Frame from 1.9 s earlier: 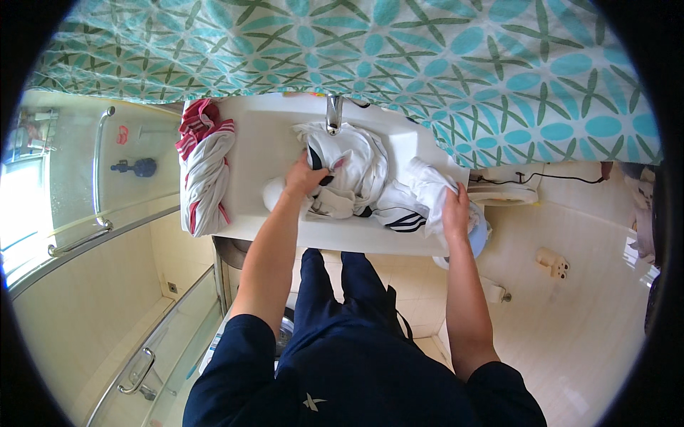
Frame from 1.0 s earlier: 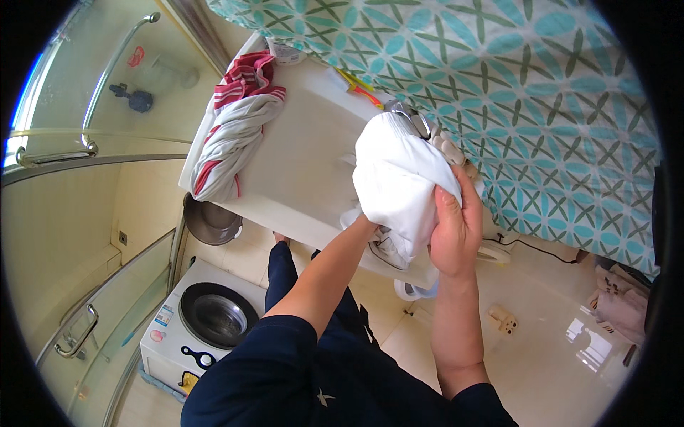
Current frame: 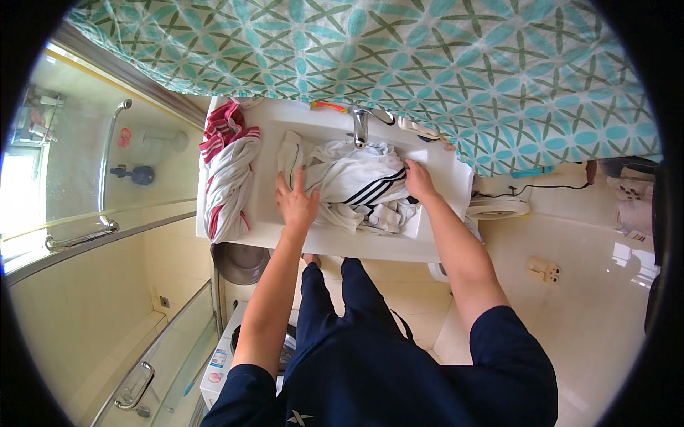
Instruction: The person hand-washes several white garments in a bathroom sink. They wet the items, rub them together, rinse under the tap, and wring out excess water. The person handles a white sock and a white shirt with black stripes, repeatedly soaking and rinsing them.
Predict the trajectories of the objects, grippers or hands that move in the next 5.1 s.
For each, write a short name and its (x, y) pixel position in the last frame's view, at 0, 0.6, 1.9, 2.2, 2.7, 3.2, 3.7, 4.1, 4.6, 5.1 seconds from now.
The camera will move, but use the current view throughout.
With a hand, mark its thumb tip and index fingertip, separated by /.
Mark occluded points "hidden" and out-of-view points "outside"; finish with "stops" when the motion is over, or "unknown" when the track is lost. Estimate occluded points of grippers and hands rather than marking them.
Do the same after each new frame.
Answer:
white shirt with black stripes: (356, 185) (342, 188) (403, 205) (404, 205) (403, 199) (395, 194) (392, 193) (397, 191) (403, 191) (393, 186)
left hand: (318, 191)/(295, 169) (334, 199)/(326, 183) (321, 200)/(319, 196) (315, 197)/(300, 190) (315, 194)/(297, 187) (310, 191)/(305, 186) (298, 179)/(288, 175) (308, 181)/(288, 178) (308, 185)/(293, 191) (321, 165)/(326, 167)
right hand: (406, 169)/(407, 158) (354, 175)/(361, 173) (446, 203)/(455, 184) (445, 203)/(469, 192) (392, 252)/(394, 223) (436, 207)/(431, 202) (340, 192)/(329, 171) (338, 188)/(334, 165) (344, 181)/(335, 164) (334, 193)/(333, 184)

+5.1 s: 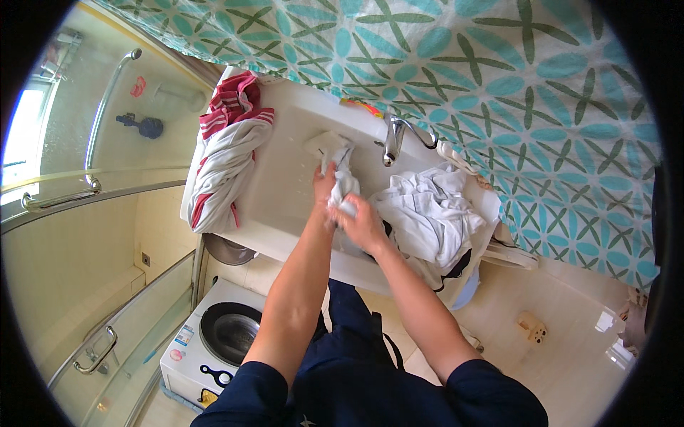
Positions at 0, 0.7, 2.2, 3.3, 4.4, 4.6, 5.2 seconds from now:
white shirt with black stripes: (409, 211) (401, 208) (398, 206) (398, 205) (389, 204) (393, 205) (393, 197)
left hand: (337, 167)/(341, 169) (304, 186)/(296, 186) (305, 185)/(312, 187) (332, 173)/(332, 173) (319, 161)/(322, 161) (310, 175)/(316, 172) (312, 183)/(319, 184)
right hand: (343, 205)/(345, 192) (343, 177)/(348, 158) (339, 180)/(348, 155) (340, 162)/(341, 167) (323, 174)/(327, 181) (346, 151)/(341, 156) (339, 172)/(352, 149)

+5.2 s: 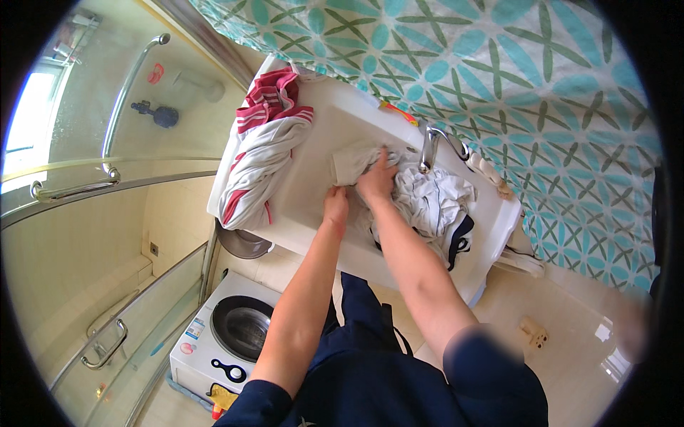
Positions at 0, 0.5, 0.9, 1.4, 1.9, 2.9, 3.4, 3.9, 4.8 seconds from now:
white shirt with black stripes: (417, 201) (414, 210) (408, 207) (404, 214) (401, 208) (400, 212) (396, 212) (415, 217) (408, 201)
left hand: (338, 182)/(345, 184) (344, 165)/(347, 168) (331, 183)/(330, 165) (310, 183)/(306, 174) (329, 207)/(315, 204) (328, 212)/(318, 204) (327, 188)/(312, 188) (349, 158)/(318, 151) (340, 191)/(342, 189)
right hand: (366, 174)/(380, 151) (351, 175)/(349, 180) (374, 188)/(374, 166) (358, 225)/(366, 190) (381, 176)/(379, 175) (390, 186)/(401, 181) (382, 185)/(396, 185) (425, 231)/(425, 227) (369, 185)/(375, 167)

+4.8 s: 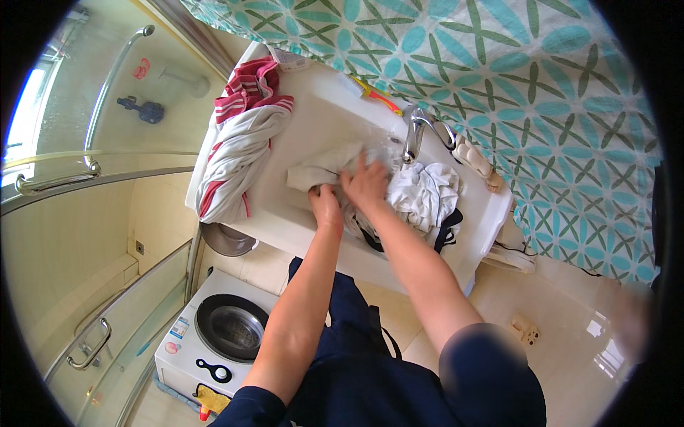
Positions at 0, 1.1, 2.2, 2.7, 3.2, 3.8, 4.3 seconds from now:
white shirt with black stripes: (393, 195) (375, 193) (377, 200) (367, 205) (357, 190) (363, 186) (347, 202)
left hand: (323, 185)/(325, 183) (322, 179)/(303, 169) (339, 175)/(341, 168) (332, 170)/(352, 177) (354, 201)/(345, 167) (364, 166)/(357, 152) (352, 206)/(336, 191)
right hand: (352, 179)/(359, 160) (350, 167)/(352, 150) (337, 206)/(340, 188) (372, 196)/(380, 175) (366, 213)/(379, 170) (373, 170)/(383, 161) (367, 237)/(374, 195)

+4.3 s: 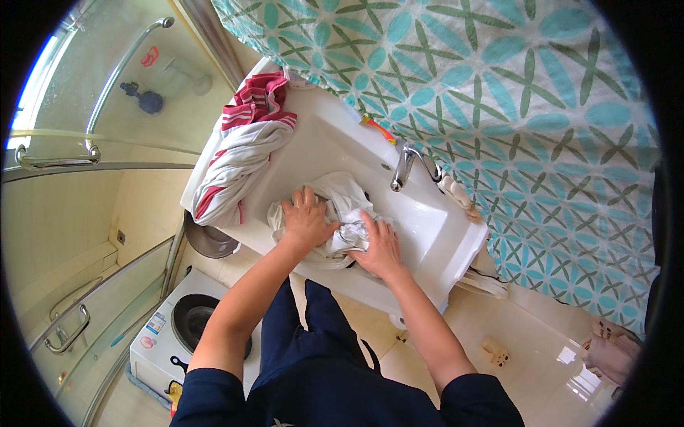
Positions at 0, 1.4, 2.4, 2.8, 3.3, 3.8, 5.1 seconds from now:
white shirt with black stripes: (333, 219) (341, 214) (342, 220) (355, 208) (381, 226) (370, 238) (341, 219)
left hand: (338, 223)/(324, 207) (344, 213)/(352, 185) (341, 211)/(343, 191) (363, 174)/(355, 173) (413, 216)/(417, 202) (379, 215)/(398, 203) (299, 236)/(303, 216)
right hand: (349, 254)/(360, 215) (351, 238)/(368, 198) (349, 217)/(356, 197) (366, 183)/(376, 177) (424, 231)/(446, 219) (415, 254)/(438, 232) (326, 254)/(323, 243)

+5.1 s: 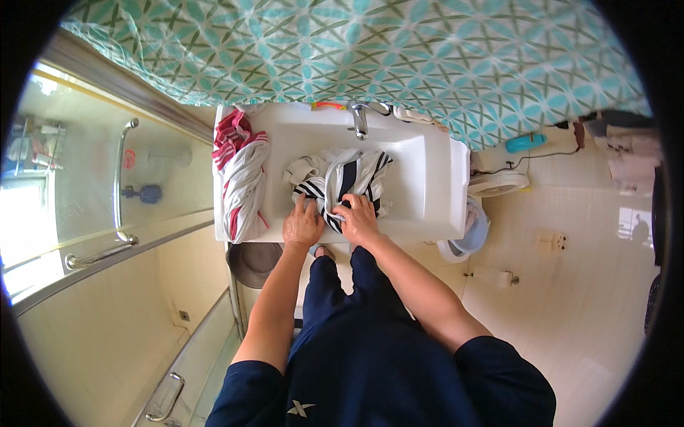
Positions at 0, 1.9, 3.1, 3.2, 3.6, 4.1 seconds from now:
white shirt with black stripes: (340, 187) (354, 193) (354, 193) (354, 193) (347, 185) (383, 203)
left hand: (318, 218)/(314, 202) (330, 240)/(308, 215) (332, 221)/(318, 208) (342, 218)/(331, 202) (359, 194)/(359, 182) (389, 135)/(374, 138)
right hand: (345, 220)/(337, 212) (448, 226)/(441, 199) unknown

